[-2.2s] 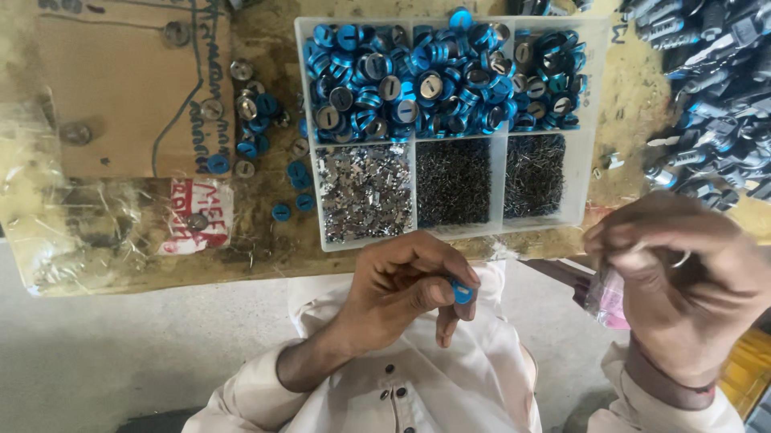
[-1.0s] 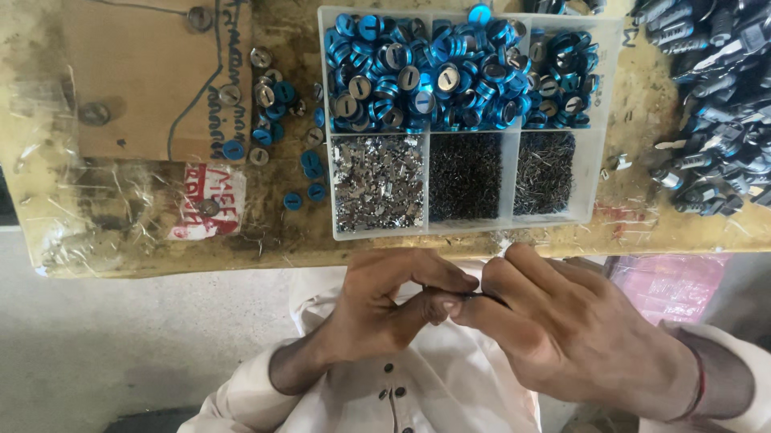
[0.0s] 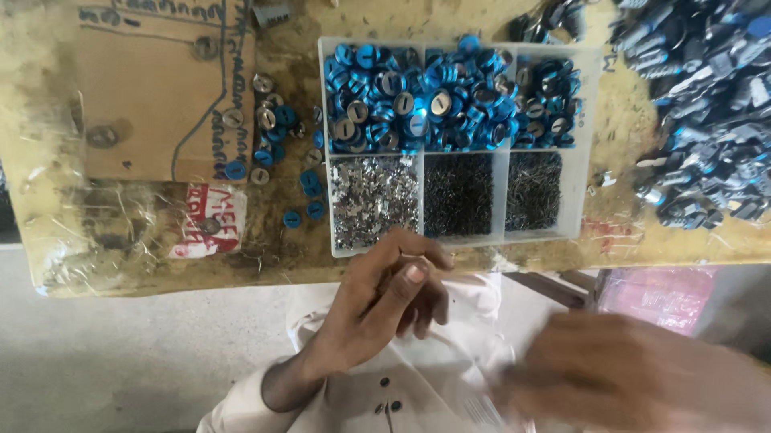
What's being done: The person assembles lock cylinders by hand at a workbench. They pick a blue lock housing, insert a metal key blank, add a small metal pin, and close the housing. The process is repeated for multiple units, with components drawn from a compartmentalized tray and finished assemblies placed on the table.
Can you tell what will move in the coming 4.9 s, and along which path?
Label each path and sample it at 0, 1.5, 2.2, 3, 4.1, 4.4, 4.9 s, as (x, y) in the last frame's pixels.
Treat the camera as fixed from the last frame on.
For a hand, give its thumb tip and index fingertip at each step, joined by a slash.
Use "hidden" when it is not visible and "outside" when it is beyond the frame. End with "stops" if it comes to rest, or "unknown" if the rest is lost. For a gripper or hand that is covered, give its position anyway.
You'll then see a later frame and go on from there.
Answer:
grey lock cylinder: hidden outside (468, 265) (469, 275) (424, 275) (424, 282) (410, 260)
black-headed keys on a ring: hidden outside (527, 277) hidden (451, 276) hidden hidden
round blue lock cap: hidden outside (485, 266) (484, 278) (436, 274) (436, 281) (419, 259)
left hand: (419, 267)/(438, 270) (418, 251)/(431, 247) (469, 281)/(476, 258) (473, 277)/(487, 263) (425, 282)/(439, 261) (424, 288)/(440, 267) (408, 271)/(431, 237)
right hand: (533, 394)/(480, 366) outside (497, 281)/(513, 255) (548, 315)/(515, 262) (515, 345)/(477, 275) (506, 327)/(468, 270) (471, 276)/(447, 252)

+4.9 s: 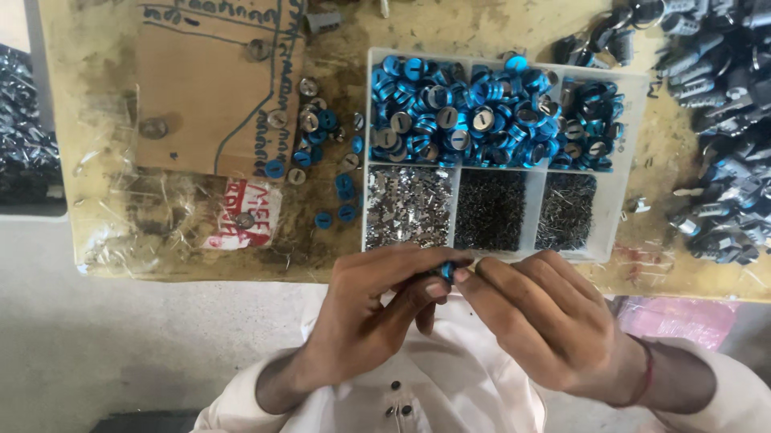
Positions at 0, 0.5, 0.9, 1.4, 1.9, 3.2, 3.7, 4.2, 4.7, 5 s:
grey lock cylinder: (437, 272) (402, 252) (372, 236) (334, 215) (377, 259) (422, 276) (497, 269) (475, 245) stops
black-headed keys on a ring: hidden hidden hidden (442, 199) (503, 244) (514, 255) (546, 267) (559, 311) (539, 295) (562, 289)
round blue lock cap: (447, 272) (395, 240) (367, 205) (382, 168) (336, 210) stops
left hand: (434, 282)/(461, 251) (396, 251)/(413, 221) (364, 217)/(371, 188) (314, 228)/(351, 201) (358, 268)/(398, 244) (415, 280)/(422, 252) (483, 272)/(503, 240) (471, 257)/(483, 231) (476, 253)/(486, 226) (475, 256)/(489, 234)
right hand: (497, 293)/(477, 268) (424, 253)/(420, 225) (391, 230)/(381, 179) (393, 187)/(375, 154) (433, 233)/(429, 194) (456, 271)/(456, 259) (518, 259)/(508, 255) (517, 252)/(518, 238) (517, 258)/(510, 242) (510, 257)/(525, 234)

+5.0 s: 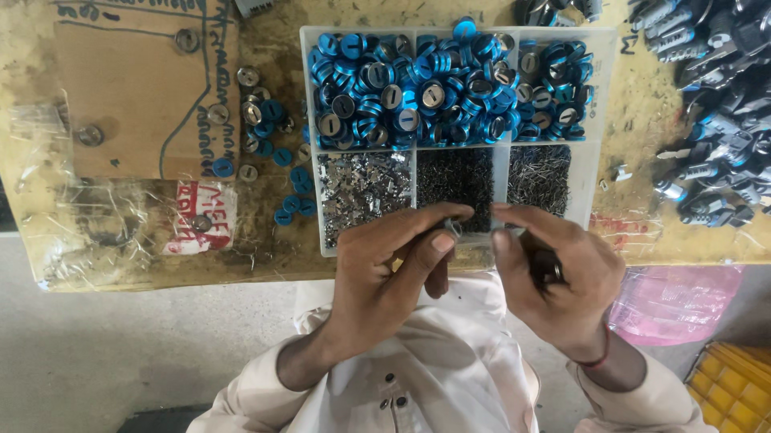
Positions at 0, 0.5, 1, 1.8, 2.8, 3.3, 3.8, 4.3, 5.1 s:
grey lock cylinder: (451, 227) (451, 266) (450, 292) (446, 292) (447, 298) (450, 299) (453, 301) (465, 316) hidden
black-headed keys on a ring: (545, 267) (535, 279) (525, 292) (558, 94) (544, 270) (527, 272) (566, 264) (498, 320) (495, 293)
round blue lock cap: hidden hidden hidden hidden (485, 294) (475, 300) (464, 306) (479, 323) hidden
left hand: (448, 240)/(463, 214) (439, 266)/(472, 253) (431, 285)/(445, 275) (419, 287)/(445, 284) (445, 303)/(462, 299) (453, 318)/(462, 302) (449, 307)/(466, 286) (460, 321)/(477, 300) (459, 307)/(449, 274)
right hand: (490, 237)/(502, 212) (470, 271)/(477, 257) (481, 287)/(505, 269) (547, 94)/(553, 88) (503, 288)/(496, 280) (484, 316)/(497, 293) (531, 278)/(548, 248) (556, 325)/(581, 303) (475, 348)/(466, 294)

